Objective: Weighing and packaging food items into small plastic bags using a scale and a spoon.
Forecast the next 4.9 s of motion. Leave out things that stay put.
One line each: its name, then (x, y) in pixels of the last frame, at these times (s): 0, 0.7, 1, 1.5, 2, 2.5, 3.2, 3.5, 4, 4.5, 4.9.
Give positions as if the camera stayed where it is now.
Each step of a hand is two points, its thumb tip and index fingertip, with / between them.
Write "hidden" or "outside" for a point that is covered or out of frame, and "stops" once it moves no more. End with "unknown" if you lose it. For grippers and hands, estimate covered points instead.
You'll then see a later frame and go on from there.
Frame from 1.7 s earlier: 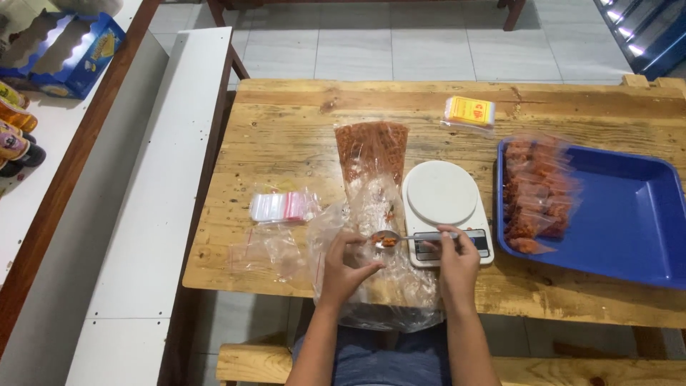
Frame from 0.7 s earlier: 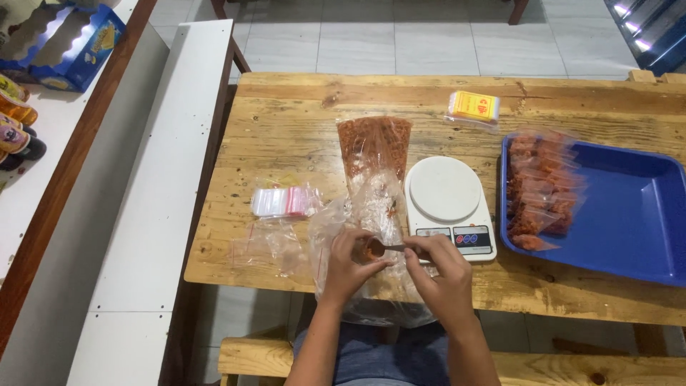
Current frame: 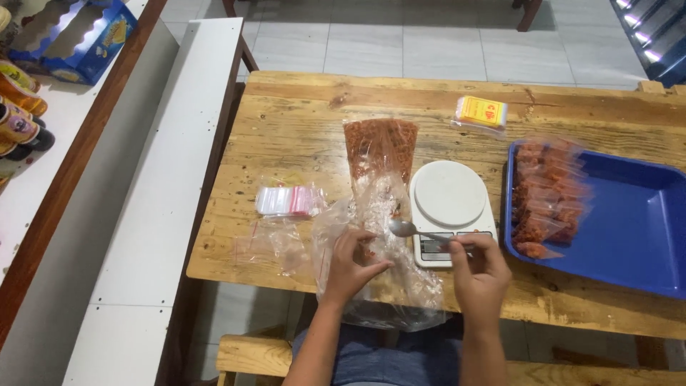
metal spoon: (427, 235) (394, 205) (392, 205) (386, 192) (375, 149) (378, 167) (373, 160) (372, 152) (380, 181) (381, 154) (392, 150)
right hand: (449, 244)/(454, 242) (388, 217)/(393, 211) (390, 219)/(393, 212) (386, 205)/(389, 196) (376, 156)/(382, 134) (375, 193)/(374, 179) (377, 179)/(377, 135) (380, 177)/(368, 136) (383, 213)/(379, 188) (379, 189)/(380, 161) (377, 175)/(388, 137)

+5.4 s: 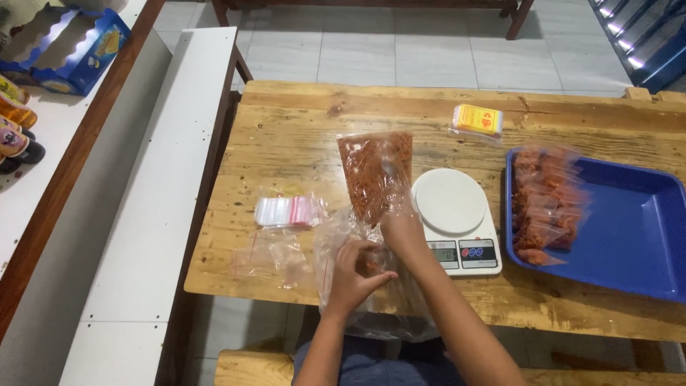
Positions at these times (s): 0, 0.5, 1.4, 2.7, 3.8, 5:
metal spoon: (391, 184) (402, 208) (415, 264) (427, 268) (393, 240) (416, 272)
right hand: (387, 216)/(392, 183) (395, 233)/(391, 214) (430, 273)/(420, 270) (453, 273)/(442, 279) (402, 246)/(397, 245) (436, 290)/(429, 286)

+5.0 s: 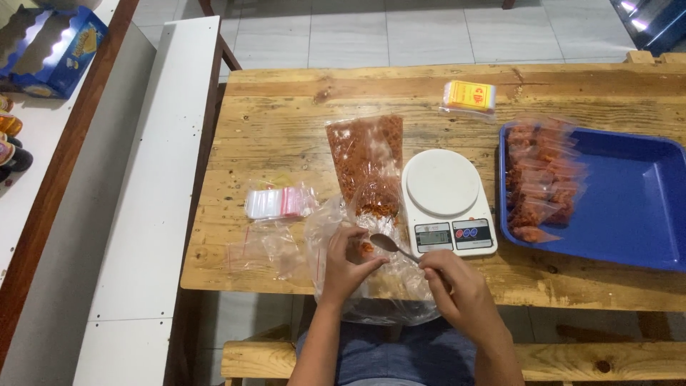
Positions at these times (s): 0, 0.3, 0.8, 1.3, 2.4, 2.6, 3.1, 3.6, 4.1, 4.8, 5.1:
metal spoon: (407, 255) (412, 239) (390, 226) (425, 236) (388, 253) (389, 252) (400, 258) (419, 242) (404, 230) (394, 227) (419, 236)
left hand: (388, 259)/(367, 232) (388, 259)/(369, 232) (391, 261)/(368, 233) (387, 258)/(368, 232) (389, 267)/(375, 234) (394, 272)/(377, 236) (397, 268)/(379, 231) (383, 262)/(358, 219) (383, 261)/(358, 224) (381, 262)/(360, 230) (383, 261)/(362, 230)
right hand: (427, 272)/(421, 269) (422, 248)/(419, 244) (399, 234)/(395, 232) (449, 240)/(442, 242) (390, 251)/(389, 256) (395, 247)/(392, 255) (408, 260)/(402, 261) (441, 246)/(431, 251) (414, 236)/(412, 234) (404, 234)/(401, 233) (447, 241)/(436, 246)

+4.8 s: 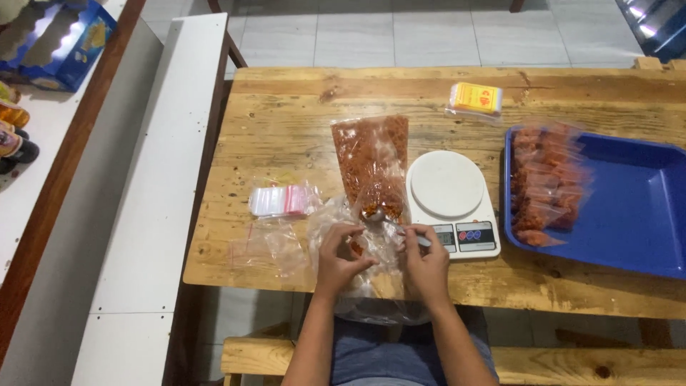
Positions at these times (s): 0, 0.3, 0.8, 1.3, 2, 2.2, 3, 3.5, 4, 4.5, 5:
metal spoon: (397, 226) (422, 235) (393, 253) (389, 230) (415, 237) (411, 248) (414, 239) (407, 223) (401, 220) (396, 221) (406, 227)
right hand: (407, 233)/(404, 232) (450, 241)/(439, 246) (411, 274)/(402, 271) (395, 242)/(393, 237) (432, 243)/(424, 243) (433, 258)/(423, 260) (420, 249)/(417, 245) (412, 246)/(409, 224) (403, 245)/(401, 219) (401, 239)/(397, 226) (429, 229)/(411, 227)

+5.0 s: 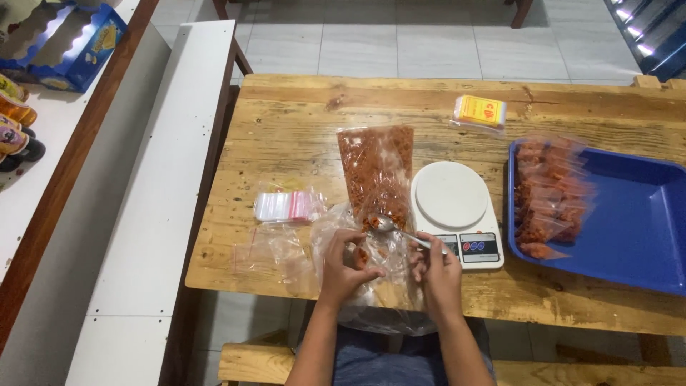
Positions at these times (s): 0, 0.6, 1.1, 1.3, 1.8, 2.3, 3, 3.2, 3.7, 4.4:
metal spoon: (409, 237) (407, 259) (399, 268) (417, 257) (390, 246) (418, 250) (400, 270) (406, 265) (393, 244) (393, 245)
right hand: (433, 240)/(415, 237) (433, 269)/(417, 263) (412, 292)/(406, 284) (429, 269)/(424, 266) (397, 255)/(392, 247) (434, 264)/(426, 258) (414, 295)/(409, 286) (419, 289)/(413, 281) (401, 261)/(396, 254) (401, 261)/(396, 254)

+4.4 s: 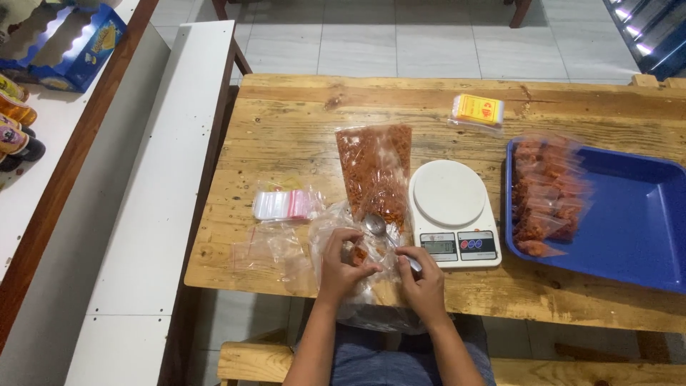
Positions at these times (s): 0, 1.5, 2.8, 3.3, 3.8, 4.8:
metal spoon: (392, 242) (392, 245) (379, 237) (418, 245) (395, 264) (390, 244)
right hand: (400, 258)/(396, 252) (401, 258)/(395, 253) (383, 253)/(376, 247) (433, 258)/(424, 258) (412, 289)/(404, 285) (402, 257)/(394, 254)

